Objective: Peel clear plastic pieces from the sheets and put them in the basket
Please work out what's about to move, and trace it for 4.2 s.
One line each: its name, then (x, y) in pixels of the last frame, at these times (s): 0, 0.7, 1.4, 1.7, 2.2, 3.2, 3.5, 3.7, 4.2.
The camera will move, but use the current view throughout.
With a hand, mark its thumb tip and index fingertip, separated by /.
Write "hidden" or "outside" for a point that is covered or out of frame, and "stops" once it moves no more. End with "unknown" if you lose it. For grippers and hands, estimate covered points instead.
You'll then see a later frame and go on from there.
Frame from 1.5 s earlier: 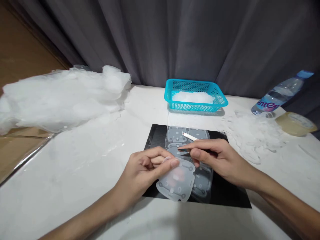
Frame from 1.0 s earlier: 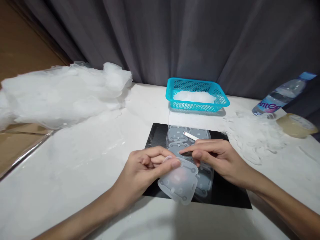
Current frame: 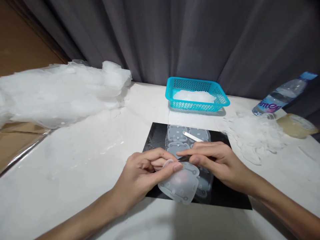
pink thread snips: (187, 158) (206, 123) (215, 121) (213, 121) (215, 128) stops
clear plastic piece: (179, 181) (179, 177) (177, 173) (180, 176) (174, 174) (165, 166) (166, 168) stops
left hand: (181, 165)/(179, 171) (182, 158)/(179, 161) (180, 157)/(174, 147) (183, 160)/(178, 158) (179, 156)/(171, 149) (183, 160)/(183, 164) (182, 162)/(181, 168) (181, 163)/(180, 170) (184, 164)/(176, 173)
right hand: (189, 159)/(177, 160) (207, 122)/(209, 135) (216, 123)/(214, 119) (213, 123)/(213, 121) (203, 132)/(201, 133) (185, 163)/(184, 160) (190, 161)/(183, 160) (189, 162)/(183, 162) (190, 164)/(183, 166)

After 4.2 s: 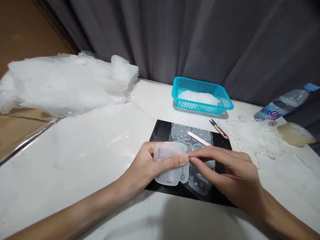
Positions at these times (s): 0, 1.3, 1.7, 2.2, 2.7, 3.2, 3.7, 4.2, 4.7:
clear plastic piece: (171, 163) (171, 164) (173, 166) (173, 165) (173, 166) (173, 165) (179, 166) (179, 163) (175, 161)
left hand: (190, 159)/(181, 168) (191, 164)/(180, 168) (192, 165)/(182, 171) (191, 165)/(182, 172) (191, 163)/(181, 172) (193, 161)/(191, 168) (192, 162)/(195, 167) (192, 159)/(187, 168) (187, 152)/(182, 159)
right hand: (196, 160)/(190, 161) (196, 164)/(190, 167) (196, 164)/(192, 170) (196, 164)/(190, 166) (193, 162)/(189, 167) (191, 159)/(191, 166) (192, 159)/(191, 159) (190, 171)/(190, 156) (190, 153)/(185, 152)

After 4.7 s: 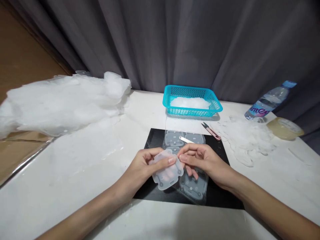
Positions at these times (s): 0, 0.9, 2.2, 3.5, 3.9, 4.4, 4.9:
white craft knife: (189, 141) (189, 141) (189, 141) (189, 141) (191, 143) (252, 178) (249, 202)
clear plastic piece: (166, 169) (167, 156) (196, 101) (184, 102) hidden hidden hidden
left hand: (177, 159)/(175, 167) (165, 143)/(176, 144) (172, 172)/(178, 155) (176, 173)/(170, 149) (177, 159)/(170, 138) (191, 192)/(201, 165) (188, 191)/(197, 173)
right hand: (179, 160)/(177, 159) (178, 155)/(184, 163) (203, 101)/(205, 107) (190, 99)/(191, 98) (192, 147)/(195, 145) (225, 170)/(221, 176) (206, 187)/(204, 186)

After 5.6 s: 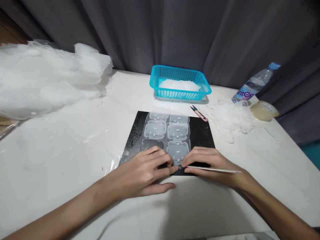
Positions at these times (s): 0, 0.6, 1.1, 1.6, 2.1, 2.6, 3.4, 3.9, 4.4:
white craft knife: (213, 169) (215, 182) (210, 194) (221, 110) (236, 139) (194, 158) (199, 147) (199, 152) (215, 142)
clear plastic piece: (178, 152) (178, 152) (178, 151) (185, 112) (176, 141) (163, 145) (164, 143) (166, 147) (154, 147)
clear plastic piece: (178, 131) (178, 131) (178, 131) hidden hidden hidden hidden hidden (182, 137)
clear die-cut plastic sheet: (167, 132) (167, 132) (167, 132) (172, 130) (169, 128) (170, 129) (170, 129) (171, 131) (175, 133)
left hand: (174, 184)/(179, 171) (174, 184)/(175, 174) (176, 184)/(176, 175) (175, 184)/(173, 178) (176, 143)/(172, 144) (165, 141)/(161, 145) (173, 138)/(170, 141) (175, 141)/(173, 143) (162, 136)/(161, 139)
right hand: (188, 172)/(182, 171) (191, 170)/(187, 173) (185, 174)/(177, 163) (202, 100)/(197, 105) (194, 133)/(182, 127) (178, 142)/(176, 134) (180, 137)/(174, 134) (177, 140)/(177, 143) (190, 136)/(190, 140)

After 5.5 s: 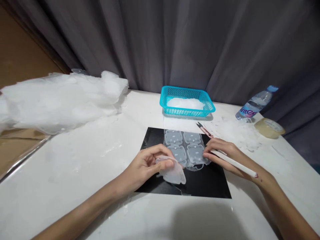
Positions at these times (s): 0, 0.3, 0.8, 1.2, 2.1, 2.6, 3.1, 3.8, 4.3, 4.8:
white craft knife: (233, 163) (224, 176) (237, 196) (238, 169) (223, 167) (221, 167) (221, 170) (225, 175) (224, 173) (228, 177)
clear plastic piece: (172, 171) (165, 128) hidden hidden hidden hidden hidden hidden hidden hidden
left hand: (175, 162)/(173, 164) (169, 118)/(167, 120) (188, 150)/(189, 133) (170, 170)/(181, 148) (189, 165)/(193, 151) (191, 163)/(193, 152) (191, 164)/(193, 151) (192, 164)/(194, 152) stops
right hand: (205, 155)/(206, 158) (198, 170)/(202, 167) (202, 189)/(203, 192) (209, 163)/(203, 166) (202, 169)/(200, 169) (200, 168)/(199, 167) (199, 168)/(199, 168) (204, 166)/(203, 170) (200, 169)/(201, 169) (204, 167)/(205, 170)

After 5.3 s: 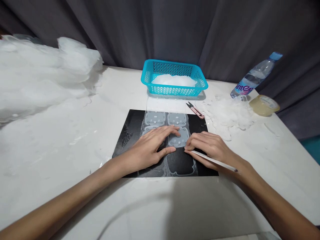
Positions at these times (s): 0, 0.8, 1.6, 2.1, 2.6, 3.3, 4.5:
white craft knife: (213, 161) (210, 170) (205, 164) (206, 165) (227, 130) (204, 159) (218, 155)
clear plastic piece: (178, 137) (178, 137) (173, 135) (171, 137) (163, 128) (162, 137) (141, 130)
clear die-cut plastic sheet: (166, 129) (166, 129) (163, 131) (162, 131) (170, 120) (177, 126) (169, 137)
left hand: (177, 148)/(180, 136) (173, 148)/(168, 140) (176, 143)/(177, 153) (169, 149)/(164, 156) (165, 137)/(150, 146) (172, 132)/(169, 132) (151, 120)/(147, 123)
right hand: (188, 150)/(189, 154) (185, 151)/(180, 147) (181, 150)/(174, 145) (183, 138)/(179, 137) (194, 125)/(191, 125) (180, 140)/(176, 135) (186, 141)/(188, 147)

